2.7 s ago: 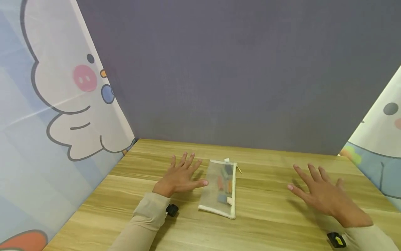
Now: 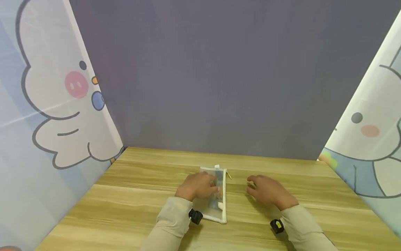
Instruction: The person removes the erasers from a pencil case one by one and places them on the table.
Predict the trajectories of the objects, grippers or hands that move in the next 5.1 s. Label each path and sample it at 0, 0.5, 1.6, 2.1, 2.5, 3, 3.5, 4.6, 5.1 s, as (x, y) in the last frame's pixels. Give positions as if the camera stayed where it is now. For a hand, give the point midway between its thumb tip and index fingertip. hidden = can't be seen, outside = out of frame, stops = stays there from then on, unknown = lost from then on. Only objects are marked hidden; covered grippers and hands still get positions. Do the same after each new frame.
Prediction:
left hand: (219, 191) (214, 194) (214, 197) (214, 195) (216, 193) (216, 196) (217, 195) stops
right hand: (248, 189) (237, 183) (231, 184) (230, 182) (230, 182) stops

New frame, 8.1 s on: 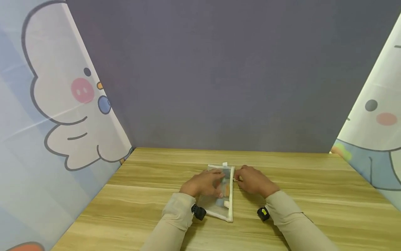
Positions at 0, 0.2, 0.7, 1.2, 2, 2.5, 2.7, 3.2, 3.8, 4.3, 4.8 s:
right hand: (238, 186) (237, 186) (238, 188) (238, 194) (237, 198) (237, 201) (236, 202) (238, 207) (238, 211) (238, 217) (238, 222)

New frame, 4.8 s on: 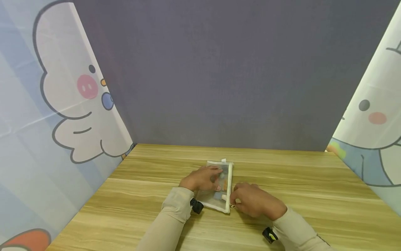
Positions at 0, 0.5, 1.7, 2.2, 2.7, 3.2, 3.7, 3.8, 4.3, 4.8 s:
left hand: (223, 182) (222, 182) (223, 185) (225, 180) (226, 179) (227, 179) (230, 180) stops
right hand: (234, 214) (235, 216) (237, 215) (234, 209) (233, 200) (232, 198) (233, 196) (232, 195) stops

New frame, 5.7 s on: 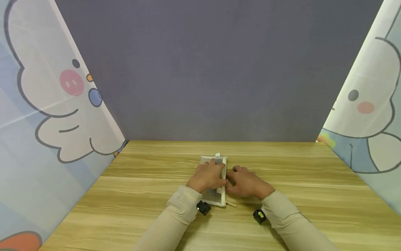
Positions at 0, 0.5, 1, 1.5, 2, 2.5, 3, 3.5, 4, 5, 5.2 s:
left hand: (227, 178) (228, 175) (226, 175) (221, 173) (215, 172) (212, 173) stops

